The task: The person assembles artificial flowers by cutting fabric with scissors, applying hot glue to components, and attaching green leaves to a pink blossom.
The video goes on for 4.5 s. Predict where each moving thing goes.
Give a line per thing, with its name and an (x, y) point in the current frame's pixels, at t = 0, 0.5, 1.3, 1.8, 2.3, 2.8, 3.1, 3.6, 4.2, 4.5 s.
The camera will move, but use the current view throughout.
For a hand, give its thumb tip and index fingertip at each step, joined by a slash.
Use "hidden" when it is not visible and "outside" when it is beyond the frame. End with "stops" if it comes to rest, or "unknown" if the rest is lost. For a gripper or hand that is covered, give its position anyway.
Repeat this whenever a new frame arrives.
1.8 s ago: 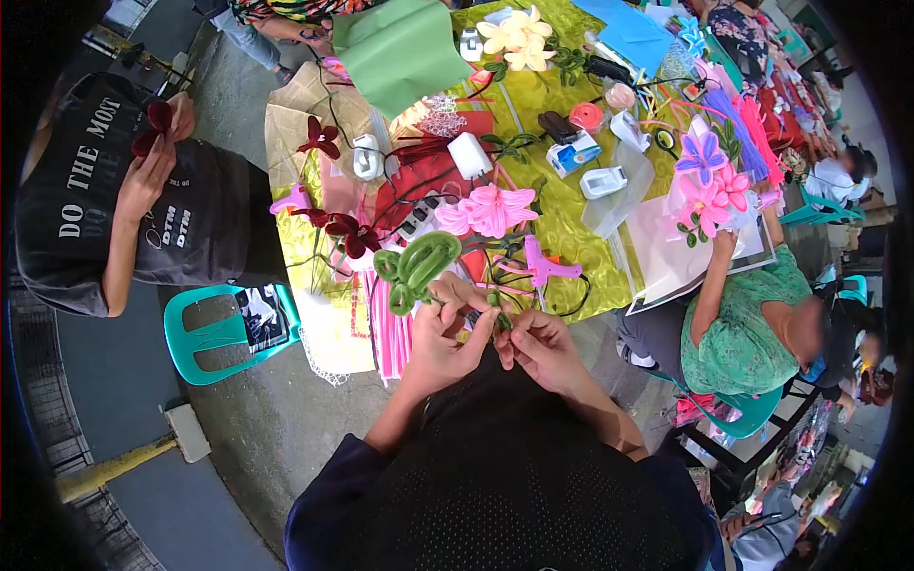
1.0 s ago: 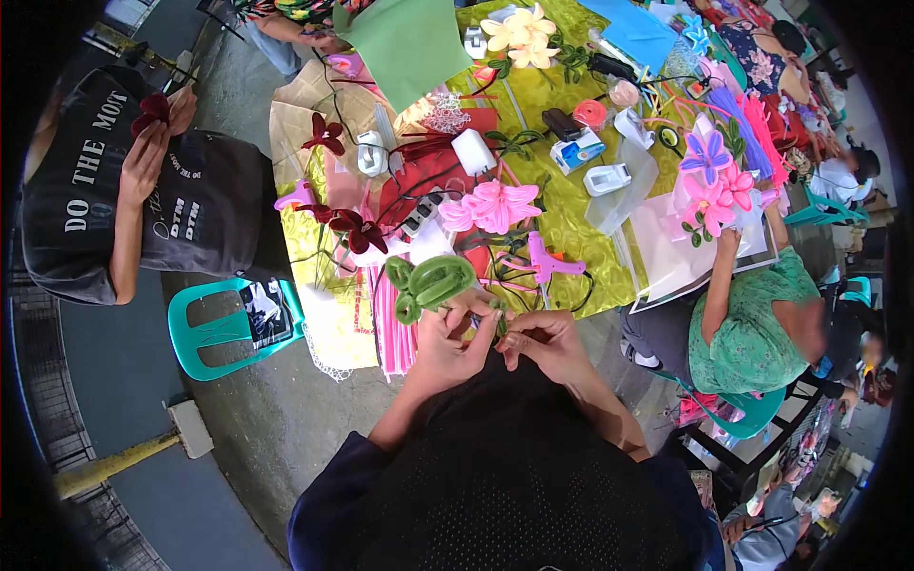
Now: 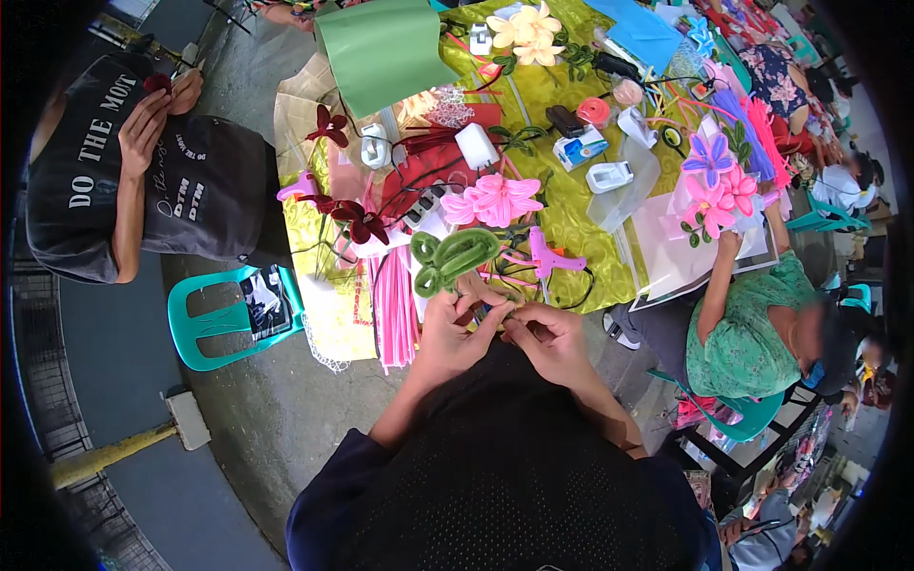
green pipe-cleaner leaf sprig: (453, 261) (450, 240) (471, 229) (468, 241) (471, 245) (475, 235) (463, 231) (388, 231) (367, 234) (356, 232)
blue-handled scissors: hidden hidden hidden hidden hidden hidden hidden (479, 290) (545, 311) (512, 317)
left hand: (504, 308)/(476, 311) (498, 302)/(458, 302) (509, 287)/(490, 285) (496, 289)/(484, 283) (501, 288)/(481, 294) (498, 291)/(480, 293) (498, 297)/(481, 288) (452, 275)/(432, 275) (442, 269)/(412, 279) (440, 263)/(406, 277)
right hand: (510, 325)/(505, 324) (510, 331)/(507, 333) (518, 302)/(514, 289) (519, 307)/(515, 294) (515, 318)/(513, 312) (515, 304)/(516, 300) (503, 314)/(505, 313) (479, 303)/(494, 298) (530, 352)/(548, 308) (511, 364)/(521, 318)

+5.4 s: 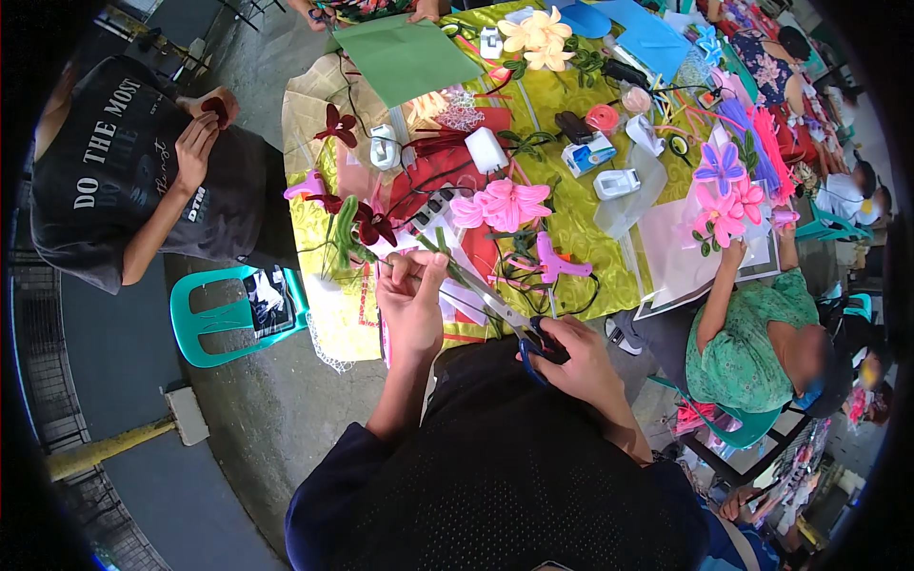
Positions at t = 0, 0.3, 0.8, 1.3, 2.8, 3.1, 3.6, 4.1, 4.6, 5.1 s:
green pipe-cleaner leaf sprig: (350, 237) (359, 234) (365, 237) (369, 245) (410, 239) (423, 236) (476, 234) (441, 236) (475, 246) (474, 260)
blue-handled scissors: (511, 320) (510, 322) (505, 339) (508, 344) (506, 281) (497, 269) stops
left hand: (437, 259)/(407, 281) (445, 258)/(414, 278) (454, 262)/(422, 280) (460, 265)/(428, 282) (481, 279)/(450, 288) (487, 285)/(462, 288) (511, 303)/(498, 297) (499, 295)/(475, 299) (504, 301)/(488, 302) (503, 296)/(500, 294)
right hand: (528, 359)/(542, 324) (519, 365)/(531, 334) (506, 379)/(516, 356) (507, 384)/(516, 363) (509, 301)/(521, 296) (512, 275)/(503, 265) (526, 290)/(522, 283) (522, 295)/(524, 288) (527, 295)/(524, 287) (517, 308)/(518, 303)

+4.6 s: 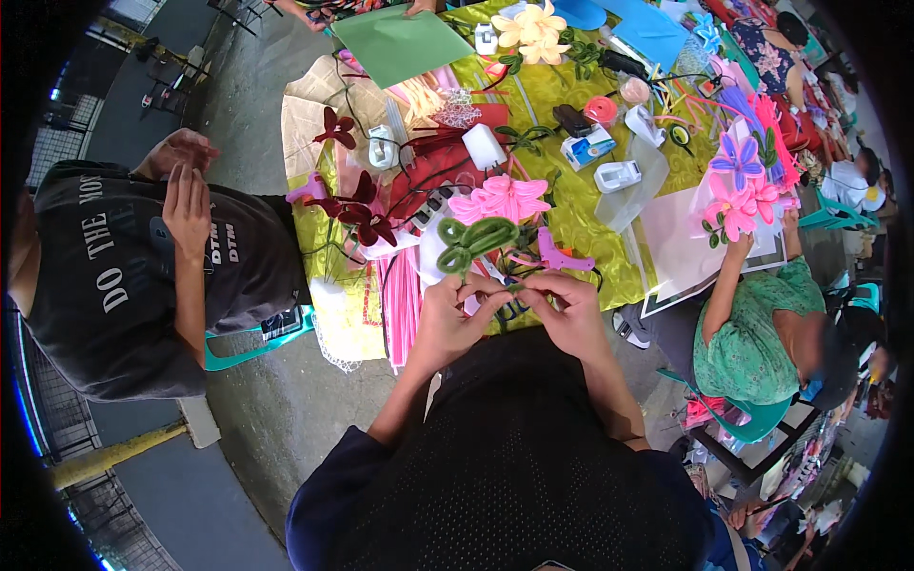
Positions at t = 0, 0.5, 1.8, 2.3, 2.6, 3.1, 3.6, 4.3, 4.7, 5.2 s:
green pipe-cleaner leaf sprig: (473, 244) (472, 258) (501, 261) (472, 242) (496, 262) (506, 301) (531, 296) (501, 286) (496, 278) (469, 278)
left hand: (503, 299)/(487, 300) (502, 294)/(499, 292) (501, 305)/(497, 291) (499, 305)/(494, 304) (508, 310)/(506, 295) (509, 310)/(511, 295) (502, 298)/(506, 284) (502, 313)/(512, 287) (513, 302)/(517, 298) (511, 310)/(517, 306)
right hand: (526, 293)/(523, 284) (517, 305)/(517, 300) (515, 312)/(513, 289) (520, 314)/(517, 302) (524, 311)/(524, 300) (530, 303)/(530, 300) (556, 299)/(556, 287) (542, 302)/(545, 286) (547, 301)/(544, 289) (542, 310)/(535, 302)

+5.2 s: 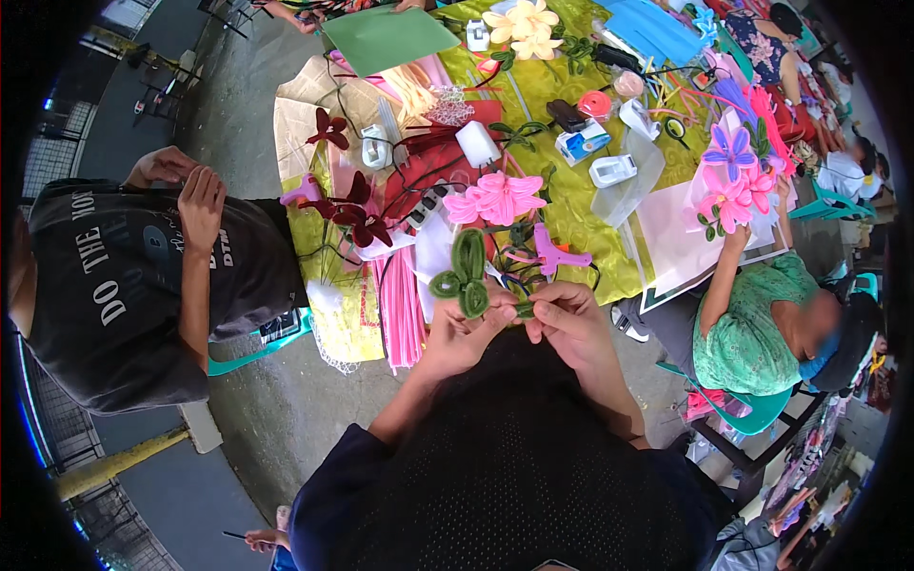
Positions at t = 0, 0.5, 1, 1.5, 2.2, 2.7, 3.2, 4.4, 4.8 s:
green pipe-cleaner leaf sprig: (464, 278) (478, 278) (513, 312) (533, 304) (513, 299) (498, 301) (519, 301) (512, 296) (506, 290)
left hand: (508, 309)/(514, 305) (506, 308)/(510, 303) (508, 332)/(524, 294) (508, 317)/(515, 298) (501, 315)/(506, 312) (497, 317)/(505, 315) (502, 313)/(514, 292) (506, 313)/(514, 294) (499, 308)/(503, 292)
right hand: (540, 309)/(532, 301) (526, 312)/(521, 304) (544, 313)/(545, 303) (538, 320)/(535, 310) (537, 321)/(536, 328) (536, 327)/(532, 331) (539, 310)/(536, 311) (538, 302)/(530, 303) (532, 303)/(522, 298)

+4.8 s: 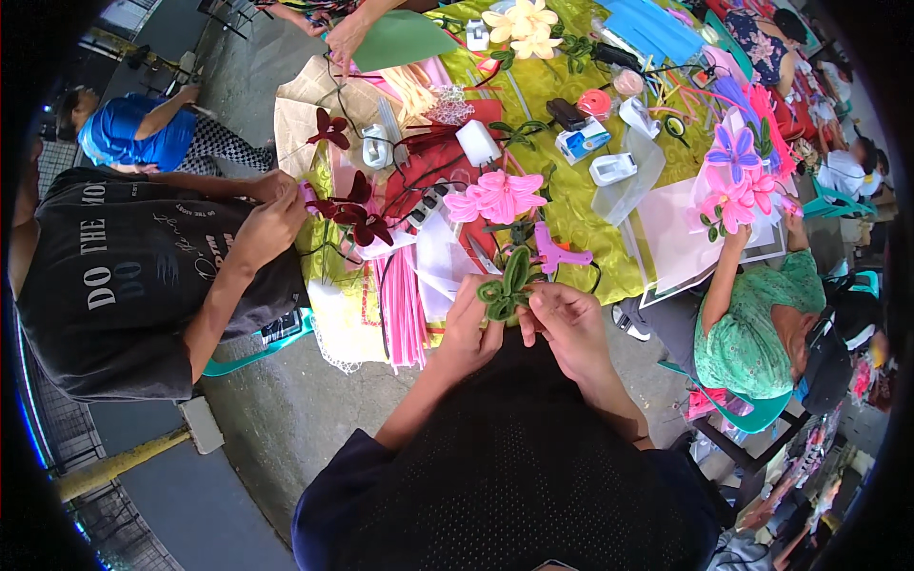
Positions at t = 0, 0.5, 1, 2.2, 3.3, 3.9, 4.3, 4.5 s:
green pipe-cleaner leaf sprig: (507, 287) (506, 288) (504, 292) (474, 255) (501, 227) (501, 229) (501, 237) (504, 238)
pink hot glue gun: (554, 253) (554, 253) (554, 253) (575, 248) (597, 260) (606, 262) (602, 265) (583, 264)
left hand: (500, 306)/(505, 289) (498, 310)/(503, 289) (499, 311)/(503, 297) (492, 272)/(488, 257) (538, 249)/(538, 240) (517, 245)/(510, 237) (513, 256)/(511, 257) (506, 256)/(512, 257)
right hand: (533, 300)/(523, 295) (531, 301)/(525, 296) (534, 302)/(521, 308) (568, 263)/(567, 244) (620, 256)/(577, 264) (631, 259)/(589, 264) (589, 281)/(580, 275) (561, 283)/(560, 279)

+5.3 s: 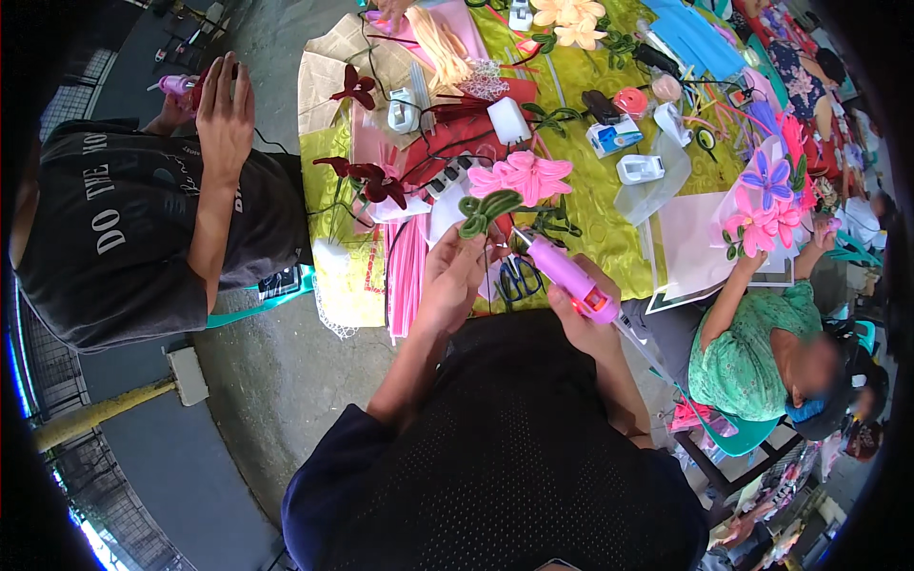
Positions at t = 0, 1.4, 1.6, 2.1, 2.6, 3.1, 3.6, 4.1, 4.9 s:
green pipe-cleaner leaf sprig: (487, 213) (515, 224) (512, 224) (508, 224) (389, 195) (377, 205) (393, 220) (447, 216) (520, 229)
pink hot glue gun: (570, 278) (582, 280) (583, 287) (590, 285) (562, 250) (552, 237) (556, 226) stops
small green pipe-cleaner leaf: (513, 297) (513, 297) (513, 297) (513, 297) (513, 297) (513, 297) (456, 303) (498, 233) (573, 231)
left hand: (476, 235)/(486, 219) (500, 252)/(511, 231) (497, 249)/(509, 230) (490, 248)/(503, 229) (381, 226)/(392, 217) (370, 232)/(380, 227) (388, 248)/(393, 234) (443, 244)/(441, 222) (522, 263)/(511, 232)
right hand: (546, 291)/(557, 281) (549, 295)/(565, 296) (548, 298)/(567, 301) (548, 289)/(563, 293) (574, 271)/(583, 250) (571, 255)/(574, 239) (463, 310)/(466, 307) (504, 259)/(510, 249) (545, 259)/(554, 238)

